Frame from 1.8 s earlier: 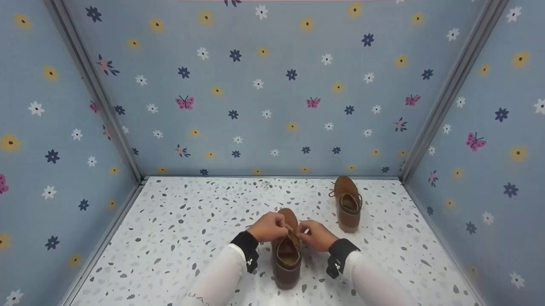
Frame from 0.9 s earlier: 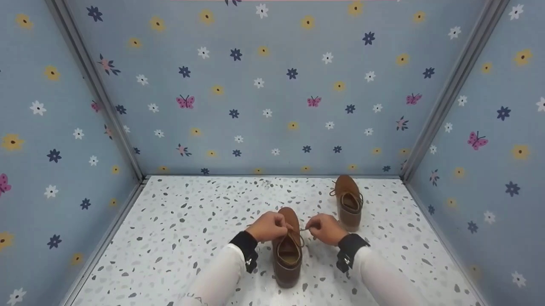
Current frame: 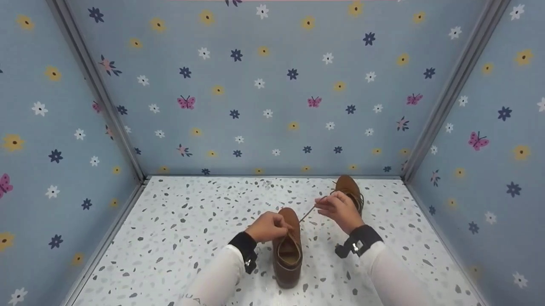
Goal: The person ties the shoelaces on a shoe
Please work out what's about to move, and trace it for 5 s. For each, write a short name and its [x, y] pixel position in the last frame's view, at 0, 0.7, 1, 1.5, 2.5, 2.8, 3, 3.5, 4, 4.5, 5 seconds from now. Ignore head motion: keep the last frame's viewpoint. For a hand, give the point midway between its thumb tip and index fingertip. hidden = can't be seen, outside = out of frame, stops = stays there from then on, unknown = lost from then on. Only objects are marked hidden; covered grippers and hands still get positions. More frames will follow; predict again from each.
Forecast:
brown shoelace: [301, 221] [301, 226] [300, 223] [300, 225] [300, 227] [300, 228] [300, 226] [299, 226] [299, 229] stops
left hand: [277, 228] [282, 222] [280, 214] [276, 209] [271, 205] [270, 204] [269, 204] [267, 200] [263, 202] [261, 206] [257, 211]
right hand: [320, 195] [312, 195] [309, 196] [316, 195] [311, 198] [305, 201] [305, 201] [307, 197] [314, 199] [314, 203] [311, 209]

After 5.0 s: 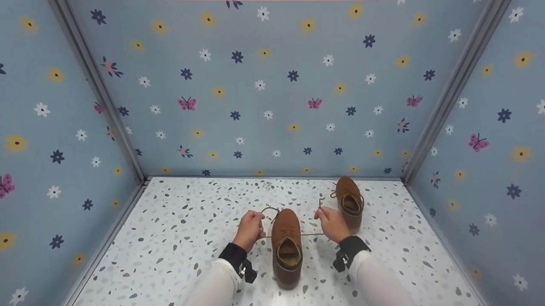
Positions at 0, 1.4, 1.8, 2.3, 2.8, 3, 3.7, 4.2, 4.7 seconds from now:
brown shoelace: [300, 235] [299, 237] [300, 236] [300, 234] [300, 232] [300, 232] [300, 230] [275, 220] [276, 220]
left hand: [257, 212] [257, 216] [259, 217] [259, 216] [261, 217] [261, 219] [267, 226] stops
right hand: [311, 210] [311, 216] [315, 221] [318, 214] [316, 208] [314, 205] [304, 197] [280, 197] [295, 205]

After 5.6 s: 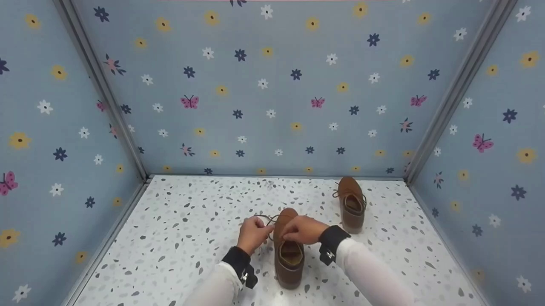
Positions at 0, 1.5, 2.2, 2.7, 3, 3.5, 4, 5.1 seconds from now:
brown shoelace: [275, 223] [279, 221] [280, 224] [281, 229] [283, 229] [289, 233] stops
left hand: [263, 223] [265, 221] [263, 221] [264, 223] [267, 224] [280, 234] [287, 241] [280, 221]
right hand: [277, 234] [286, 218] [287, 216] [290, 216] stops

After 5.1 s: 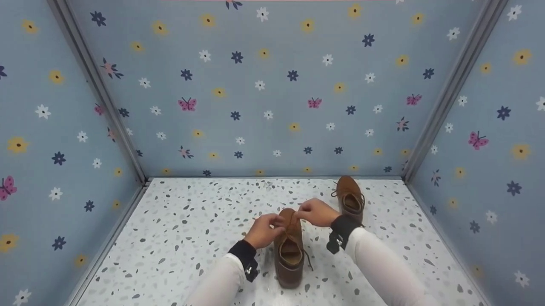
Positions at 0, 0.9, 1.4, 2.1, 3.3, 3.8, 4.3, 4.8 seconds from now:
right hand: [292, 213] [292, 214] [292, 213] [290, 213] [296, 200] [296, 221] [291, 234] [295, 233]

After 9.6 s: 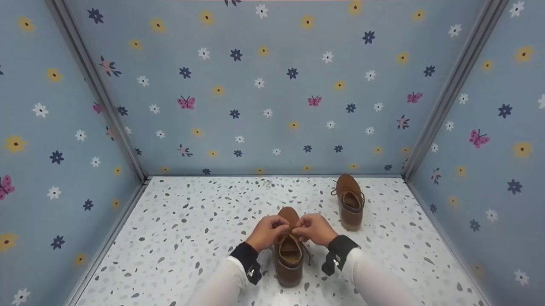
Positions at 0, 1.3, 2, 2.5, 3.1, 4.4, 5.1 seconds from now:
left hand: [283, 222] [283, 226] [282, 227] [281, 228] [281, 225] [270, 222] [267, 224]
right hand: [289, 227] [293, 240] [286, 248] [288, 246] [289, 241] [302, 220] [308, 225]

